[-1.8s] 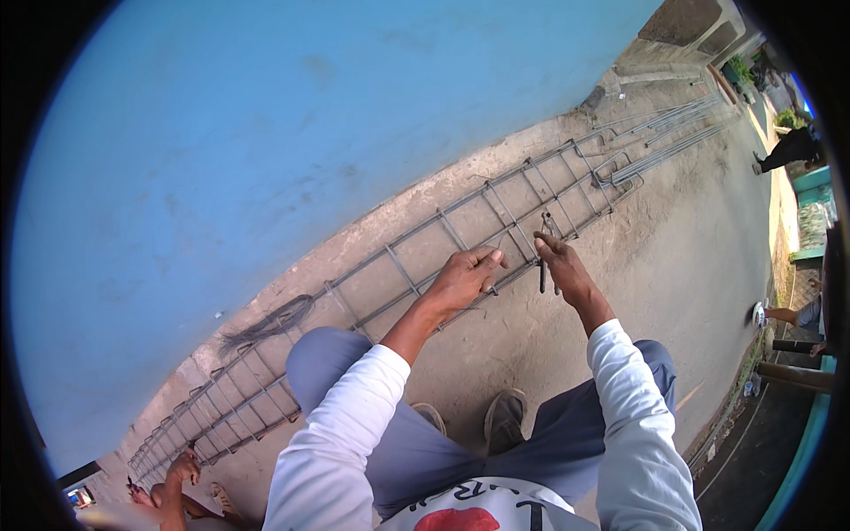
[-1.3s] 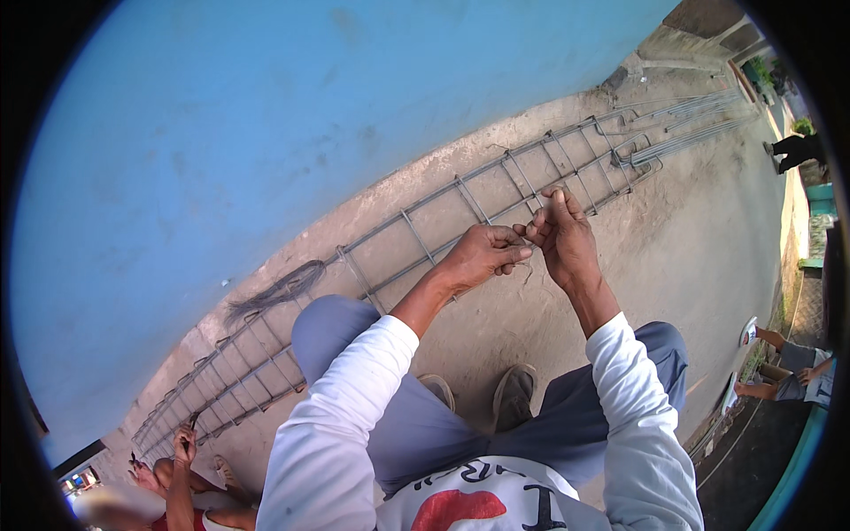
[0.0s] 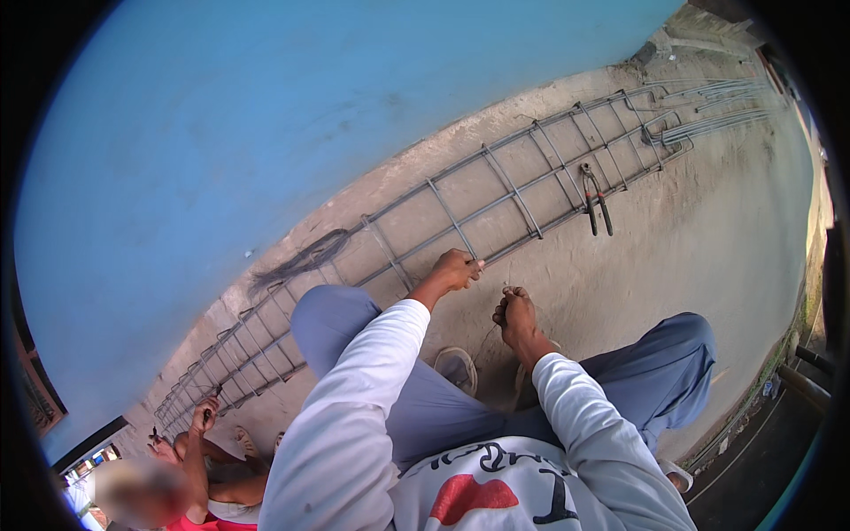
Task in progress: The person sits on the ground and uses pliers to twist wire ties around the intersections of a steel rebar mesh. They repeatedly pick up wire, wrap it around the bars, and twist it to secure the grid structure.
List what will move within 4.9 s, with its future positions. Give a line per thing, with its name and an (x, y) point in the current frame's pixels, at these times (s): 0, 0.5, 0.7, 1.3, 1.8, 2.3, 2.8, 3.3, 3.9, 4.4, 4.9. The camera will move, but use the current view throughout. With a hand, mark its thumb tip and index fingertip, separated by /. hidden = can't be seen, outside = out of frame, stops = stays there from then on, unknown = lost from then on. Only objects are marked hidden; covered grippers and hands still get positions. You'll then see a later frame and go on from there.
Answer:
short piece of tie wire: (499, 312) (490, 311) (491, 309) hidden hidden hidden (495, 288) (488, 289) hidden hidden hidden
left hand: (484, 263)/(476, 273) (487, 263)/(475, 272) (487, 264)/(476, 273) (498, 246)/(493, 234) (502, 244)/(497, 240) (498, 251)/(493, 247) (488, 251)/(484, 250) (484, 255)/(478, 254) (490, 248)/(490, 248) (499, 244)/(498, 242) (501, 248)/(501, 248)
right hand: (506, 292)/(505, 290) (497, 286)/(494, 283) (498, 281)/(494, 274) (505, 261)/(502, 254) (512, 252)/(506, 248) (512, 258)/(504, 254) (490, 265)/(486, 265) (485, 269)/(479, 266) (501, 260)/(492, 258) (499, 257)/(496, 258) (505, 263)/(506, 265)

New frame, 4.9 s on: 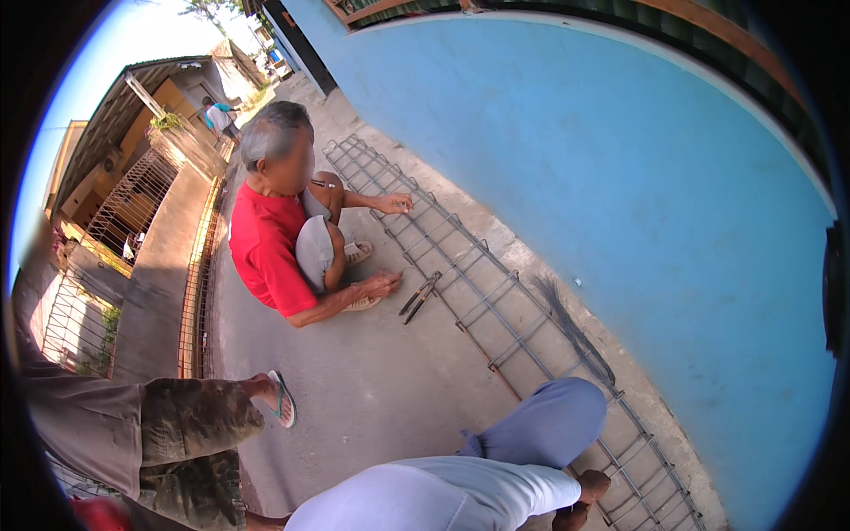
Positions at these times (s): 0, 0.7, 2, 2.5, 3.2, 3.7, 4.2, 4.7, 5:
short piece of tie wire: hidden hidden (573, 479) (566, 493) (575, 492) (560, 497) stops
left hand: (596, 493)/(595, 492) (605, 491)/(602, 491) (597, 473)/(595, 467) (595, 482)/(595, 474) (584, 490)/(588, 485) (580, 480)/(588, 481) (592, 476)/(589, 471) stops
right hand: (579, 495)/(576, 496) (592, 488)/(590, 482) (579, 475)/(578, 470) (586, 485)/(585, 479) stops

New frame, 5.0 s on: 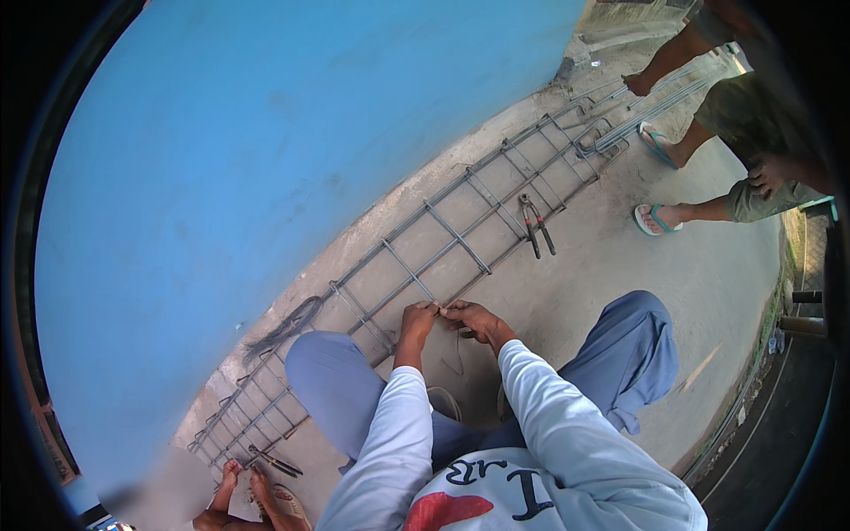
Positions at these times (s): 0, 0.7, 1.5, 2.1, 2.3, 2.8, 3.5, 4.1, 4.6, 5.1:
short piece of tie wire: (454, 332) (456, 332) (461, 338) (464, 331) (468, 325) (466, 317) (455, 317) (455, 317) (453, 318) (445, 313)
left hand: (436, 303)/(437, 306) (435, 310)/(441, 307) (447, 319)/(447, 326) (451, 331)/(445, 328) (456, 325)/(451, 324) (454, 318)/(456, 317) (430, 318)/(426, 321) (442, 312)/(440, 317) (437, 308)/(432, 310) (432, 304)/(432, 307)

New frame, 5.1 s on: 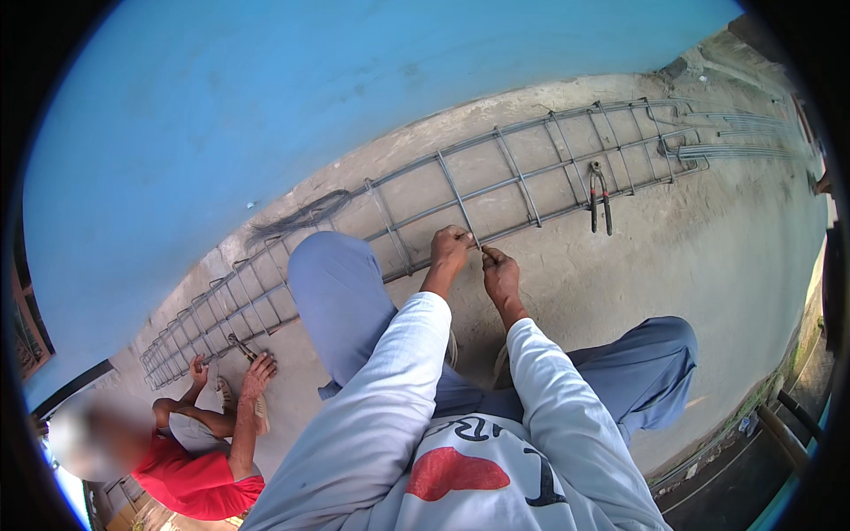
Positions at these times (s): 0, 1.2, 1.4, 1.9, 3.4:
pliers with red and black handles: (599, 195) (599, 195) (599, 195) (587, 180) (517, 248)
short piece of tie wire: (479, 248) (494, 245) (493, 258) (491, 259) (498, 255)
left hand: (469, 235)/(468, 237) (490, 251)/(488, 237) (484, 255)/(480, 242) (482, 250)/(482, 240) (502, 261)/(507, 256)
right hand: (484, 255)/(483, 250) (492, 244)/(496, 243) (503, 252)/(501, 260) (574, 194)/(594, 191) (541, 264)/(535, 243)

